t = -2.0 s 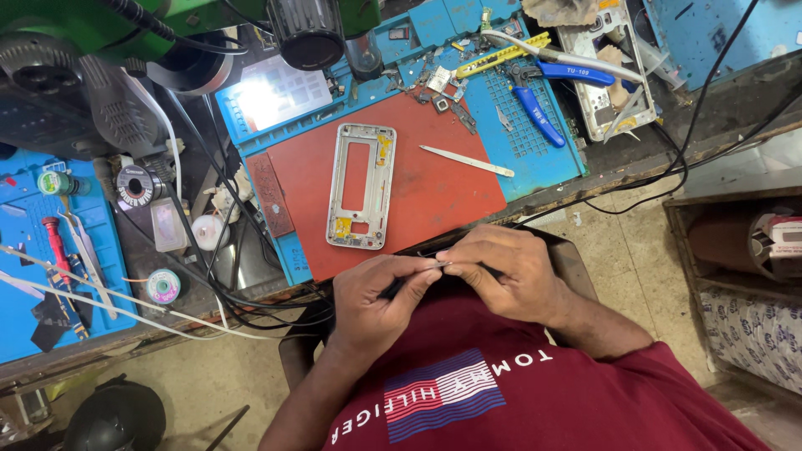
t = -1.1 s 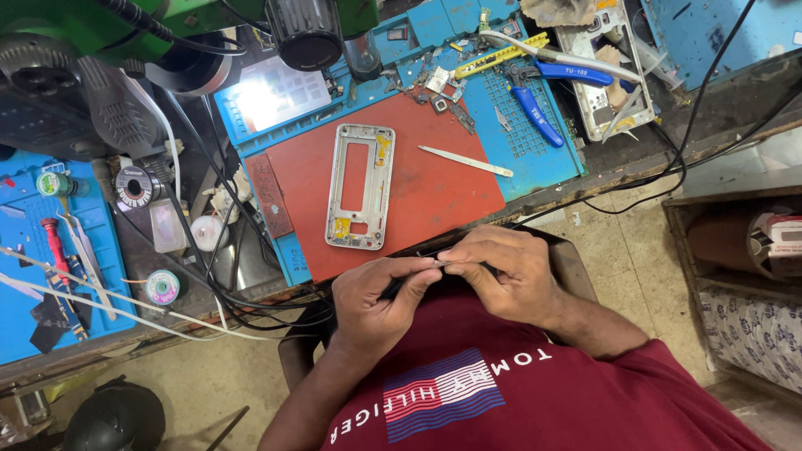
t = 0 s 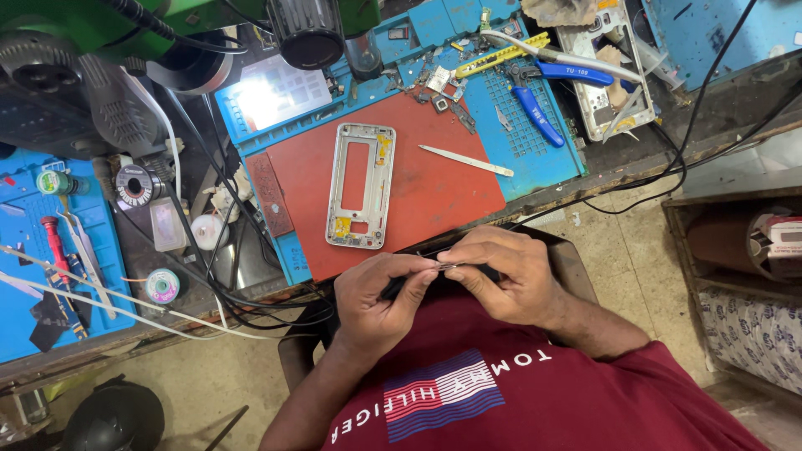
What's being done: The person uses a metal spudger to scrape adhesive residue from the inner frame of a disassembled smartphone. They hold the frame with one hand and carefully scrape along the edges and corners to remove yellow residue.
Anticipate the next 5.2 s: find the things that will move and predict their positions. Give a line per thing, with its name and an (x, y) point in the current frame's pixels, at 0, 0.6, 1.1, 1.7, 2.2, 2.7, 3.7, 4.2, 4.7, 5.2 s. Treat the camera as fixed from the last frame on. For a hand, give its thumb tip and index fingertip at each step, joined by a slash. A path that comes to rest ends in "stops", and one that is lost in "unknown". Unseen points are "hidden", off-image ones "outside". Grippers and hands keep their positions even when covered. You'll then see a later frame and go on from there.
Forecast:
long metal tweezers: (486, 269) (481, 246) (477, 226) (430, 221) (444, 232) (446, 235) (433, 245) (447, 245) (440, 237) (438, 243)
thin wire-like strip: (441, 267) (425, 280) (343, 219) (380, 236) (387, 240) (388, 243) (397, 245) (410, 245) (393, 246) (394, 250)
left hand: (434, 272)/(427, 263) (439, 283)/(423, 233) (341, 227)/(329, 221) (382, 247)/(357, 233) (399, 246)/(379, 236) (403, 247)/(381, 238) (410, 249)/(384, 239) (411, 253)/(395, 237) (400, 247)/(370, 215) (404, 253)/(373, 220)
right hand: (450, 272)/(450, 257) (449, 283)/(444, 274) (455, 236)/(448, 216) (432, 231)/(429, 220) (426, 238)/(425, 220) (431, 244)/(429, 227) (432, 250)/(430, 244) (425, 252)/(423, 238) (426, 246)/(422, 227) (429, 250)/(421, 237)

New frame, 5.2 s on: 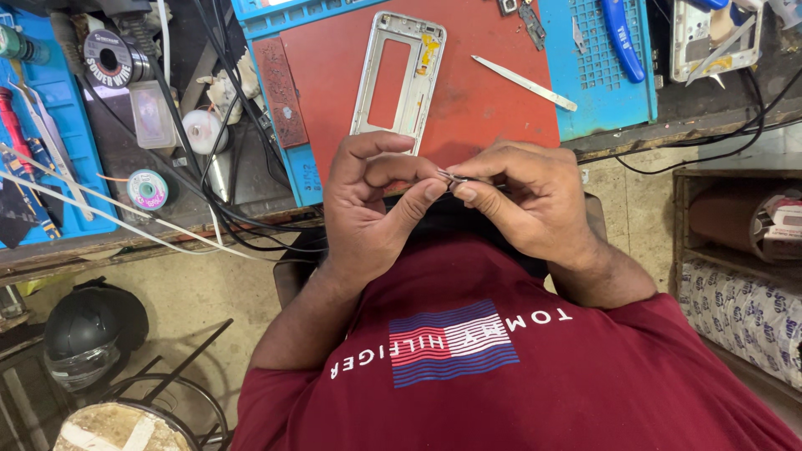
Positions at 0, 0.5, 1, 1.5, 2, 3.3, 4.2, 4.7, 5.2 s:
long metal tweezers: (474, 180) (461, 167) (484, 182) (497, 200) (495, 212) (515, 196) (534, 197) (542, 174) (468, 226)
thin wire-like strip: (424, 182) (420, 183) (425, 186) (435, 194) (430, 204) hidden (461, 175) (292, 33) (294, 43)
left hand: (435, 187)/(405, 144) (429, 182)/(403, 146) (440, 188)/(418, 160) (438, 203)/(410, 187) (435, 213)/(419, 187) (438, 202)/(449, 189) (426, 195)/(406, 150) (285, 65)/(278, 57) (321, 121)/(310, 118)
right hand: (463, 187)/(455, 172) (467, 184)/(457, 169) (465, 187)/(458, 176) (462, 203)/(460, 187) (456, 211)/(455, 195) (464, 204)/(458, 189) (495, 172)/(503, 161) (525, 176)/(524, 137) (480, 235)/(454, 209)

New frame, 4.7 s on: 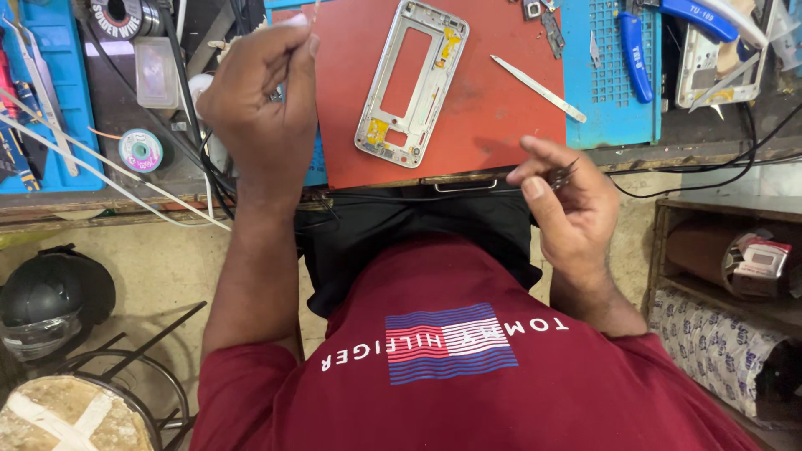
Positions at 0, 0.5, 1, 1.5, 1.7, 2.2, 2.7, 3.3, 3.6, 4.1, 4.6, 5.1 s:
silver smartphone frame: (412, 84) (412, 84) (412, 84) (412, 84) (412, 84) (437, 100) (437, 109) (429, 114) (435, 112) (446, 107) (459, 93) (463, 86)
flat metal spudger: (539, 89) (539, 89) (539, 89) (539, 89) (539, 89) (539, 89) (539, 89) (539, 89) (546, 103) (624, 110) (610, 128) (474, 141)
long metal tweezers: (561, 175) (474, 224) (455, 224) (541, 182) (608, 163) (578, 146) (614, 157) (584, 66) (577, 67) stops
left hand: (306, 42)/(301, 32) (336, 104)/(325, 99) (436, 232)/(422, 222) (441, 204)/(400, 118) (452, 212)/(410, 81) (451, 199)/(413, 24) (454, 219)/(388, 58) (396, 141)/(420, 23) (411, 154)/(380, 41) (432, 184)/(356, 66) (457, 195)/(375, 81) (475, 201)/(391, 92)
right hand: (531, 183)/(533, 145) (478, 239)/(454, 211) (463, 238)/(442, 214) (567, 212)/(549, 198) (608, 205)/(580, 170) (518, 173)/(520, 157) (528, 172)/(541, 167) (579, 120)/(586, 103) (581, 129)/(587, 130) (664, 142)/(681, 124) (584, 128)/(604, 124) (460, 155)/(477, 147)

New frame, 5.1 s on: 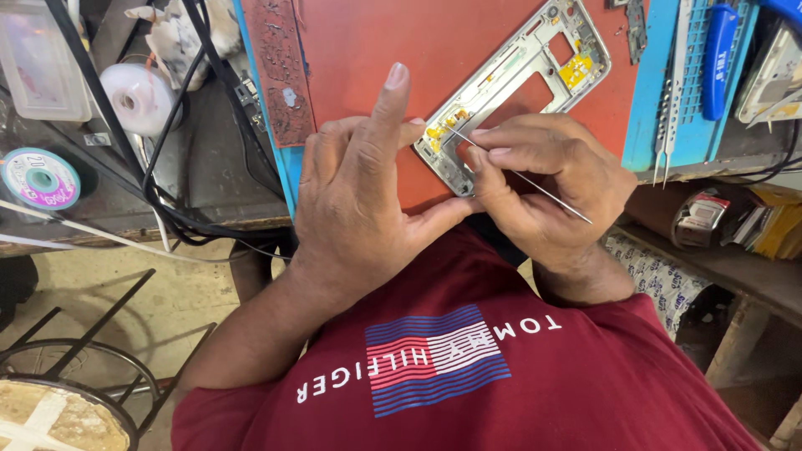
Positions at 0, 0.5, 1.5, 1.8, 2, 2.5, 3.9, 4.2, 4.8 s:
flat metal spudger: (520, 177) (528, 166) (533, 169) (525, 172) (523, 171) (535, 154) (525, 164) (515, 165) (527, 154)
right hand: (467, 148)/(494, 145) (476, 135)/(500, 136) (488, 138)/(509, 133) (482, 137)/(500, 136) (481, 144)/(493, 144) (498, 128)/(520, 126) (480, 132)/(498, 130) (478, 137)/(498, 135) (490, 131)/(512, 129)

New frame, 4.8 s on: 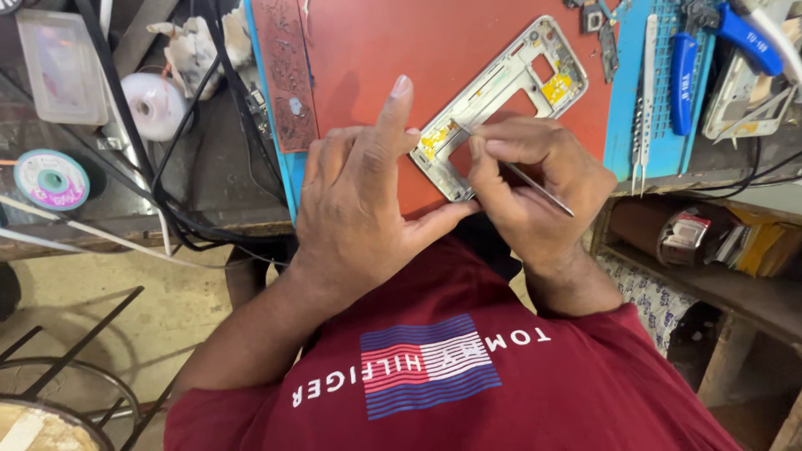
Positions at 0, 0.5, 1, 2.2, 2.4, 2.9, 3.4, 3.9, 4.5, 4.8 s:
silver smartphone frame: (499, 109) (495, 119) (491, 126) (488, 129) (484, 131) (484, 130) (481, 132) (482, 133) (479, 132) (475, 132)
flat metal spudger: (511, 168) (535, 162) (531, 161) (570, 156) (546, 172) (528, 162) (540, 159) (516, 178) (512, 176) (539, 156)
left hand: (470, 213)/(397, 88) (459, 207)/(391, 89) (451, 208)/(391, 95) (443, 206)/(386, 93) (444, 209)/(390, 92) (446, 209)/(389, 97) (445, 212)/(391, 95) (444, 214)/(390, 99) (439, 213)/(385, 99) (436, 213)/(384, 96)
right hand: (479, 149)/(499, 148) (496, 137)/(521, 142) (486, 138)/(511, 144) (517, 133)/(537, 121) (493, 148)/(512, 142) (476, 137)/(498, 140) (496, 138)/(515, 134) (485, 147)/(495, 145) (483, 159)/(500, 157) (506, 128)/(520, 128)

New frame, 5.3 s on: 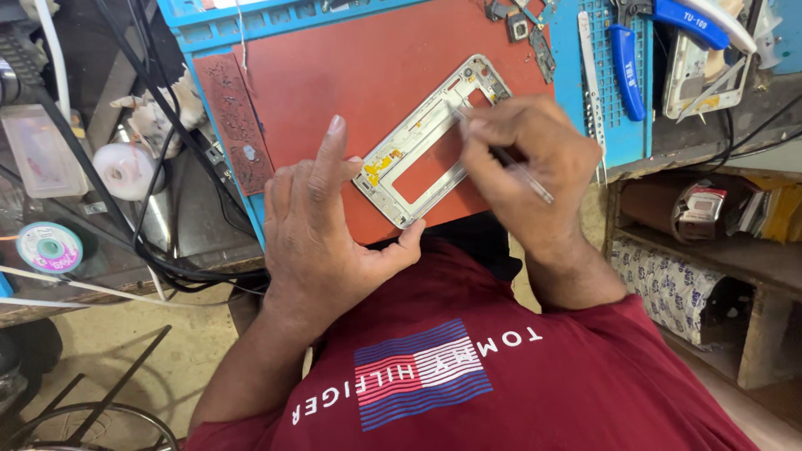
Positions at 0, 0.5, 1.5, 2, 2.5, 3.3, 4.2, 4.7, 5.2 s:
silver smartphone frame: (434, 142) (433, 141) (440, 137) (437, 137) (444, 140) (415, 108) stops
flat metal spudger: (500, 152) (498, 150) (474, 169) (503, 146) (579, 165) (543, 184) (479, 189) (501, 172) (481, 192)
left hand: (415, 221)/(335, 124) (410, 219)/(333, 122) (413, 217)/(337, 116) (415, 217)/(339, 120) (418, 265)/(436, 180) (391, 164)/(370, 45) (407, 185)/(343, 92) (409, 188)/(345, 91) (407, 188)/(345, 83)
right hand: (468, 130)/(477, 127) (464, 131)/(475, 127) (448, 153)/(456, 148) (467, 117)/(482, 125) (540, 144)/(566, 147) (514, 176)/(528, 156) (439, 173)/(457, 167) (460, 146)/(478, 143) (443, 176)/(464, 175)

